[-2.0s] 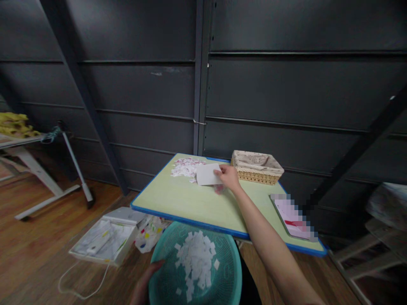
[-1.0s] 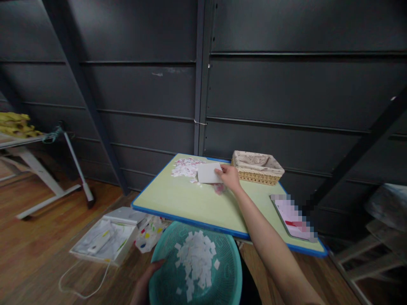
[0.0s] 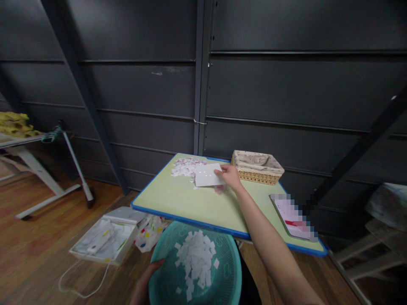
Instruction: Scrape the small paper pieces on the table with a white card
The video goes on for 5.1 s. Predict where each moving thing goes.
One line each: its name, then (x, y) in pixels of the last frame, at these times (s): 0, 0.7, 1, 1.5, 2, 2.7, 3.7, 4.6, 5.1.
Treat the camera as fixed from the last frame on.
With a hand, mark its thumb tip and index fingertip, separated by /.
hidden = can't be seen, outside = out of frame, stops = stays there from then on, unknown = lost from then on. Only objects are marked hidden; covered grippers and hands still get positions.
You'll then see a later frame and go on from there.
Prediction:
white card: (208, 175) (202, 194) (203, 188) (197, 198) (195, 196) (209, 172) (213, 170) (207, 172) (206, 176)
small white paper pieces: (195, 186) (191, 213) (191, 213) (187, 219) (185, 221) (195, 181) (195, 181) (195, 181) (196, 185)
left hand: (170, 260)/(174, 259) (167, 257)/(168, 254) (167, 257)/(171, 254) (166, 258)/(169, 254) stops
right hand: (215, 172)/(214, 171) (207, 187)/(213, 188) (209, 183)/(212, 184) (203, 191)/(206, 191) (204, 191)/(203, 190) (216, 169)/(214, 167) (221, 168)/(220, 166) (215, 171)/(212, 169) (215, 172)/(212, 171)

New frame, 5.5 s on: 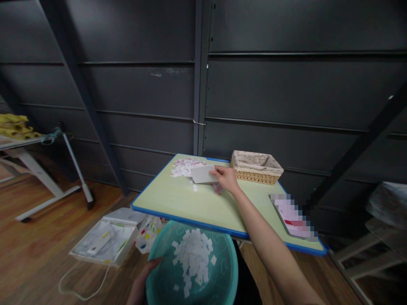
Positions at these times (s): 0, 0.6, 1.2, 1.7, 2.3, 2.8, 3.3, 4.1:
white card: (203, 175) (208, 179) (207, 178) (205, 179) (199, 192) (196, 183) (195, 191) (203, 189)
small white paper pieces: (195, 187) (196, 195) (195, 193) (193, 194) (189, 213) (185, 198) hidden hidden
left hand: (168, 259)/(166, 256) (166, 258)/(165, 254) (166, 259)/(169, 255) (166, 258)/(170, 258) (167, 259)/(170, 255) (166, 259)/(170, 255) (160, 260)/(162, 256) (163, 259)/(161, 249)
right hand: (212, 171)/(209, 171) (215, 172)/(213, 172) (215, 172)/(212, 171) (212, 173)/(210, 172) (205, 185)/(206, 186) (204, 178)/(207, 182) (202, 183)/(204, 185) (208, 182)/(208, 184)

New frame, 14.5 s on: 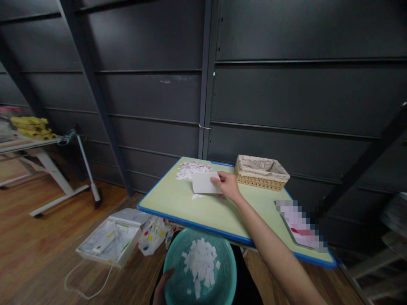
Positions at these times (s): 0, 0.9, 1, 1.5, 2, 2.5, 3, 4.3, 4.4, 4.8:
white card: (206, 183) (211, 187) (211, 185) (204, 205) (210, 185) (209, 187) (207, 188) (204, 196) (203, 202) (214, 178)
teal plastic basket: hidden (200, 270) (199, 269) (191, 266) stops
small white paper pieces: (196, 197) (196, 198) (196, 198) (193, 231) (193, 197) (193, 202) (195, 205) (191, 214) (189, 222) (194, 201)
right hand: (213, 179)/(212, 180) (216, 180)/(215, 181) (216, 180)/(215, 181) (208, 195)/(213, 195) (215, 180)/(214, 181) (214, 182)/(216, 184) (212, 183)/(213, 185) (208, 191)/(210, 191) (207, 193)/(210, 193) (221, 173)/(221, 174)

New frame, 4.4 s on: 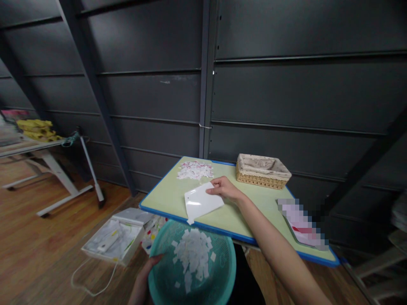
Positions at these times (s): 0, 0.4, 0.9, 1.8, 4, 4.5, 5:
white card: (203, 201) (215, 177) (210, 185) (206, 194) (211, 178) (218, 180) (217, 180)
small white paper pieces: (190, 221) (195, 200) (195, 200) (191, 212) (202, 190) stops
right hand: (208, 192)/(210, 192) (222, 172)/(222, 173) (215, 179)/(215, 181) (209, 187)/(212, 188) (219, 174)/(217, 176) (223, 175)/(221, 176) (223, 175)/(220, 174)

